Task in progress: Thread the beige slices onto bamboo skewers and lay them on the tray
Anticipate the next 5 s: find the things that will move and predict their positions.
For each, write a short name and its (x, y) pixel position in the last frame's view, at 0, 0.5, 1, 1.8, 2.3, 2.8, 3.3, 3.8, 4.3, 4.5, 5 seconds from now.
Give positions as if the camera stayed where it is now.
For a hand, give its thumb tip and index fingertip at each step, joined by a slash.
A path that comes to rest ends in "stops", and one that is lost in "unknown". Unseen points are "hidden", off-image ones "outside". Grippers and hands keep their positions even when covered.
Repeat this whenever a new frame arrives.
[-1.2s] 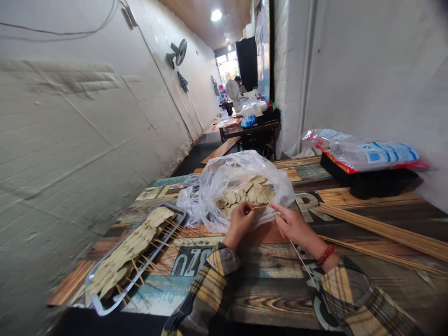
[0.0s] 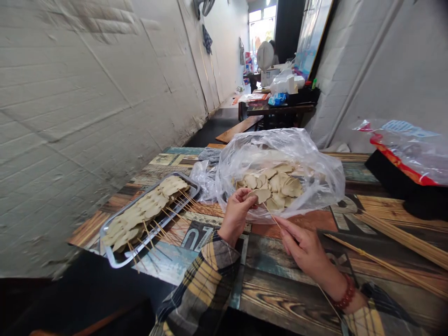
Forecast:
bamboo skewer: (297, 251) (295, 249) (297, 249) (298, 247) (298, 246) (298, 244) (299, 243) (300, 242) (296, 243) stops
beige slice: (261, 195) (261, 195) (263, 196) (265, 197) (261, 200) (261, 201) (263, 199) (268, 201) (263, 199) (264, 198) (276, 204)
left hand: (259, 196)/(253, 194) (259, 196)/(253, 194) (262, 199)/(257, 197) (263, 199)/(259, 199) (261, 198)/(257, 198) (262, 201)/(258, 202) (264, 200)/(260, 201) (270, 203)/(265, 203) (264, 197)/(263, 200) (265, 197)/(264, 200) (277, 206)/(275, 210)
right hand: (282, 231)/(270, 217) (283, 231)/(271, 218) (282, 228)/(272, 217) (283, 226)/(271, 215) (282, 229)/(272, 220) (283, 229)/(272, 221) (281, 227)/(272, 218) (282, 223)/(275, 221) (278, 224)/(272, 222) (279, 225)/(271, 220) (282, 221)/(276, 222)

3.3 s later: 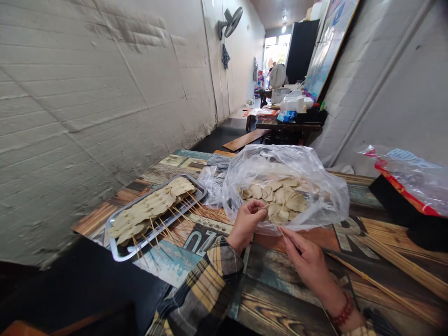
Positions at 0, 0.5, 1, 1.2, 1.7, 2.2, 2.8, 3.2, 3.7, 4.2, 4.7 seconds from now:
bamboo skewer: (302, 257) (303, 256) (299, 257) (299, 257) (300, 257) (314, 251) (329, 253) (333, 253) (324, 253) (300, 255) (299, 259)
beige slice: (270, 209) (274, 212) (270, 209) (271, 208) (282, 215) (292, 211) (314, 204) (317, 204) (300, 211) (279, 224) (277, 229)
beige slice: hidden hidden hidden hidden hidden hidden hidden hidden (279, 197) (265, 200) (262, 201)
left hand: (271, 210)/(266, 210) (276, 213)/(271, 213) (271, 207)/(269, 209) (273, 206)/(270, 210) (284, 217)/(281, 221) (274, 202)/(273, 201) (291, 204)/(290, 203) (294, 206)/(295, 196) (278, 200)/(269, 196) (263, 203)/(256, 201) (260, 202)/(255, 201)
right hand: (286, 239)/(276, 229) (287, 235)/(279, 232) (283, 235)/(277, 233) (284, 236)/(276, 231) (286, 233)/(280, 233) (300, 225)/(294, 228) (321, 218)/(310, 220) (323, 218)/(309, 218) (313, 224)/(301, 226) (289, 238)/(281, 240) (288, 243)/(281, 243)

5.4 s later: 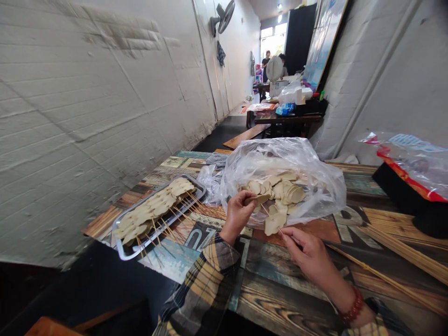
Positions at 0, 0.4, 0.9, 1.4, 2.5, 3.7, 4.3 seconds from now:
left hand: (258, 202)/(256, 199) (258, 202)/(258, 200) (264, 203)/(258, 200) (258, 200)/(257, 203) (257, 201)/(255, 205) (259, 202)/(261, 206) (262, 201)/(264, 205)

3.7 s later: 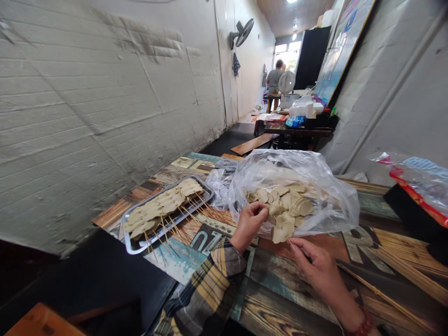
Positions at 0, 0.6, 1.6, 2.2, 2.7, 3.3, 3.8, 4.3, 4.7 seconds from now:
beige slice: (283, 231) (281, 229) (278, 224) (281, 225) (281, 223) (274, 226) (279, 228) (280, 223) (281, 222)
left hand: (269, 210)/(270, 214) (273, 209)/(273, 213) (273, 209)/(269, 210) (277, 212)/(272, 213) (276, 211)/(270, 215) (278, 216)/(271, 212) (279, 216)/(273, 213) (272, 206)/(276, 207) (278, 211)/(278, 211)
right hand: (293, 246)/(286, 244) (292, 243)/(286, 246) (291, 245)/(283, 245) (290, 243)/(283, 244) (293, 241)/(285, 242) (289, 246)/(281, 246) (290, 245)/(280, 228) (292, 239)/(287, 235) (288, 239)/(284, 243)

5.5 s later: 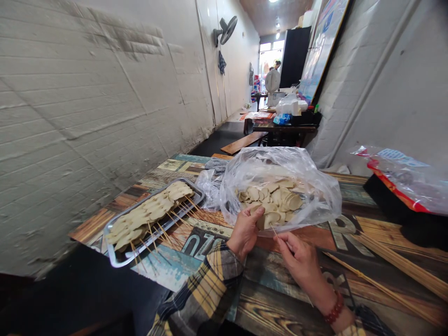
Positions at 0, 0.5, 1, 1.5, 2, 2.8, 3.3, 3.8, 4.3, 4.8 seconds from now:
bamboo skewer: (287, 252) (291, 252) (309, 240) (309, 241) (312, 243) (306, 247) (324, 235) (322, 237) (324, 239) (304, 242)
beige slice: (271, 220) (276, 223) (298, 210) (297, 211) (298, 213) (290, 218) (316, 208) (312, 209) (311, 210) (288, 221)
beige slice: (266, 211) (272, 213) (291, 199) (292, 200) (295, 200) (287, 206) (312, 196) (308, 197) (307, 198) (284, 211)
small beige slice: hidden hidden hidden hidden (272, 217) (265, 204) (266, 208) hidden hidden hidden
beige slice: hidden hidden hidden hidden hidden hidden hidden hidden (272, 205) (263, 202)
left hand: (266, 208)/(267, 208) (272, 211)/(272, 214) (253, 201)/(254, 199) (260, 217)/(261, 212) (269, 220)/(269, 220) (267, 207)/(263, 207) (266, 211)/(267, 207) (282, 216)/(279, 216) (275, 206)/(267, 201) (264, 203)/(254, 203)
right hand: (278, 239)/(274, 244) (279, 235)/(275, 240) (304, 224)/(298, 225) (304, 223)/(297, 225) (305, 224)/(298, 227) (298, 228)/(291, 229) (321, 221)/(312, 220) (318, 221)/(309, 224) (317, 221)/(307, 222) (296, 232)/(290, 236)

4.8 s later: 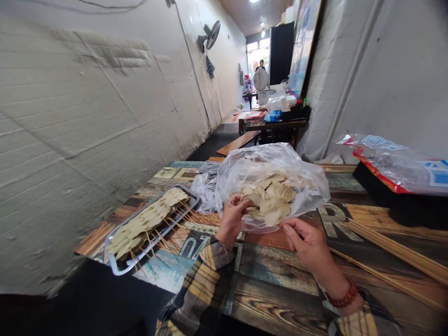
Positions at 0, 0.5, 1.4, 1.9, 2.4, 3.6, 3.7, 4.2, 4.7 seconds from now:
bamboo skewer: (291, 234) (283, 244) stops
beige slice: (277, 216) (268, 226) (267, 228) (267, 226) stops
beige slice: (272, 206) (262, 217) stops
right hand: (283, 226)/(279, 230) (274, 238)/(271, 242) (272, 238)/(271, 245) (272, 237)/(271, 243) (272, 235)/(270, 241) stops

